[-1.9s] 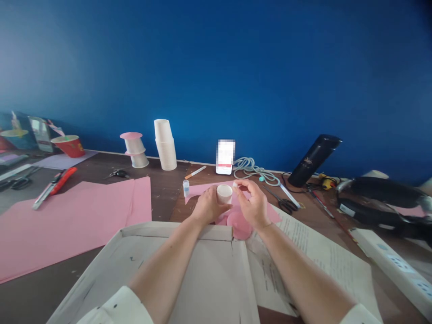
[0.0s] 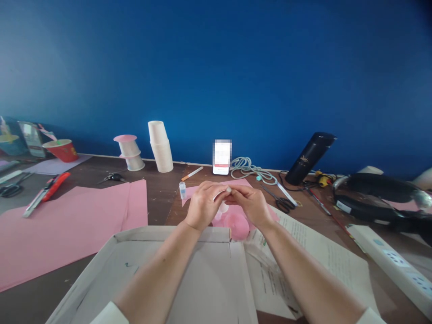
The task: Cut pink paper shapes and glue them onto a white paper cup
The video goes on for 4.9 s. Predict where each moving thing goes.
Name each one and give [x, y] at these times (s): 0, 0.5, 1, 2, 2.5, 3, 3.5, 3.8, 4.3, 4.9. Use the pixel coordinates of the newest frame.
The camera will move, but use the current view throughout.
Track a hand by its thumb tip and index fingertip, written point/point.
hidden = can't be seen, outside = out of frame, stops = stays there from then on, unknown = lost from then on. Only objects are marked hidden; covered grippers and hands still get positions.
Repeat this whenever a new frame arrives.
small piece of white tape: [228, 190] [226, 186] [225, 185] [227, 190] [229, 192] [232, 192] [231, 192] [231, 191] [231, 191] [220, 181]
left hand: [227, 192]/[230, 189] [226, 190]/[227, 184] [226, 190]/[228, 183] [227, 193]/[230, 186] [228, 194]/[233, 189] [231, 197]/[235, 191] [230, 196]/[234, 192] [229, 196]/[235, 191] [229, 195]/[233, 191] [219, 185]/[220, 180]

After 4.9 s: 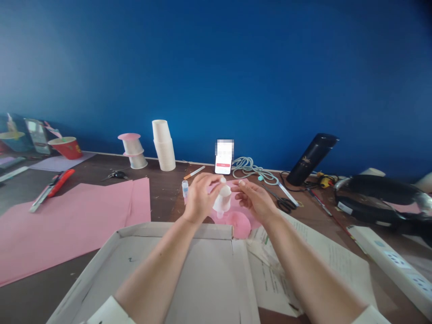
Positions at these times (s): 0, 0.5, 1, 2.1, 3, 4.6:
small piece of white tape: [223, 180] [212, 185] [214, 185] [214, 184] [213, 182] [224, 184]
left hand: [222, 184]/[223, 179] [214, 184]/[212, 185] [217, 185]/[214, 185] [217, 184]/[213, 184] [214, 185]/[212, 182] [225, 187]/[226, 182]
right hand: [240, 183]/[235, 184] [235, 184]/[233, 185] [233, 186]/[232, 186] [232, 197]/[228, 184] unknown

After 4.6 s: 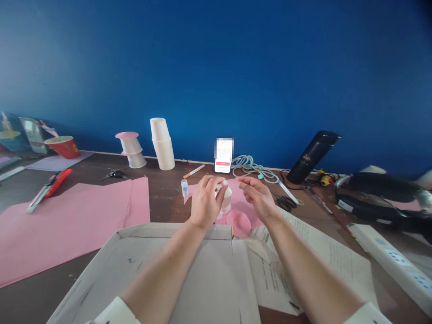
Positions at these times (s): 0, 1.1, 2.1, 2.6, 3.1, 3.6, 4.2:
small piece of white tape: [224, 183] [234, 190] [233, 190] [234, 191] [228, 185] [220, 191] [221, 191]
left hand: [225, 187]/[226, 181] [231, 194]/[236, 191] [231, 194]/[234, 192] [231, 195]/[236, 194] [226, 188]/[228, 185] [223, 193]/[221, 191] [223, 193]/[221, 192]

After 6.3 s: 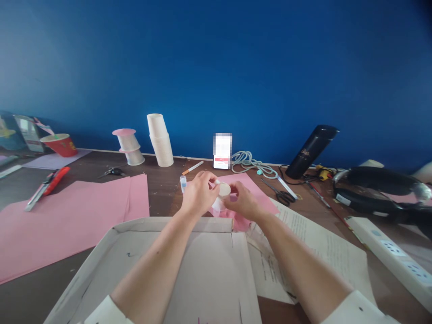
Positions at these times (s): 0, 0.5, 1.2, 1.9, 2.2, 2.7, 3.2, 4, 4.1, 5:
small piece of white tape: [217, 181] [220, 184] [231, 187] [233, 188] [234, 188] [220, 184] stops
left hand: [217, 186]/[216, 183] [221, 186]/[221, 185] [230, 189]/[234, 187] [231, 190]/[234, 190] [231, 191]/[234, 190] [220, 185]/[219, 183] stops

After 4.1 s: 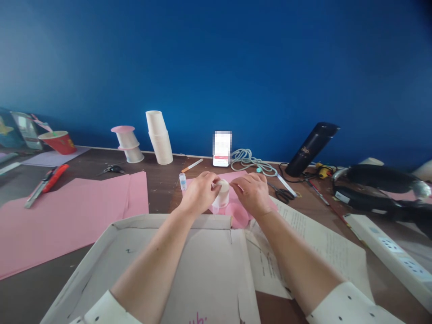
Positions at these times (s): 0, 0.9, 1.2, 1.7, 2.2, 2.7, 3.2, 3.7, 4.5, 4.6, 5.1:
small piece of white tape: [220, 183] [219, 183] [220, 182] [220, 183] [220, 183] [219, 182] [219, 183] [219, 183] [212, 173] [204, 171] hidden
left hand: [219, 184]/[219, 184] [218, 185]/[219, 184] [218, 184]/[220, 183] [218, 184]/[220, 183] [219, 184]/[220, 184] [217, 185]/[219, 184] [218, 185]/[219, 184] [218, 185]/[219, 184] [212, 176]/[212, 174] [205, 175]/[205, 174] [202, 196]/[198, 200]
right hand: [233, 182]/[234, 186] [232, 183]/[228, 183] [234, 180]/[230, 177] [232, 183]/[232, 182] [233, 183]/[232, 185] [235, 181]/[233, 181] [231, 184]/[234, 191] [231, 187]/[229, 190] [239, 181]/[238, 180] [240, 184]/[240, 185] [239, 208]/[240, 203]

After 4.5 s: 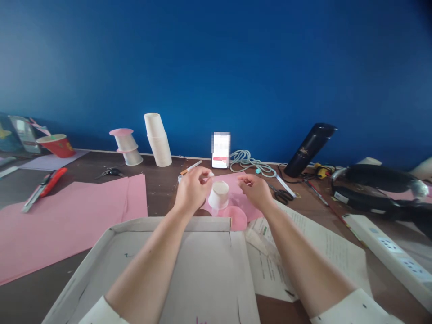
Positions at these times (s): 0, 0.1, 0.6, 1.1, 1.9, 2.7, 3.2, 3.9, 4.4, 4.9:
pink paper circle: [235, 218] [235, 218] [235, 217] [241, 203] [223, 180] [220, 179] [223, 182] [222, 187] stops
left hand: [211, 178]/[211, 176] [204, 177]/[204, 176] [201, 198]/[197, 202] [200, 200]/[197, 204] [210, 172]/[210, 179] [212, 174]/[207, 180] [215, 178]/[212, 181] [216, 182]/[213, 185] [217, 183]/[212, 186] [218, 182]/[211, 187]
right hand: [238, 182]/[237, 181] [239, 185]/[238, 187] [238, 210]/[239, 204] [249, 197]/[246, 195] [236, 184]/[229, 180] [241, 180]/[238, 172] [239, 174]/[240, 171] [232, 179]/[234, 177] [232, 179]/[232, 180] [233, 179]/[231, 183]

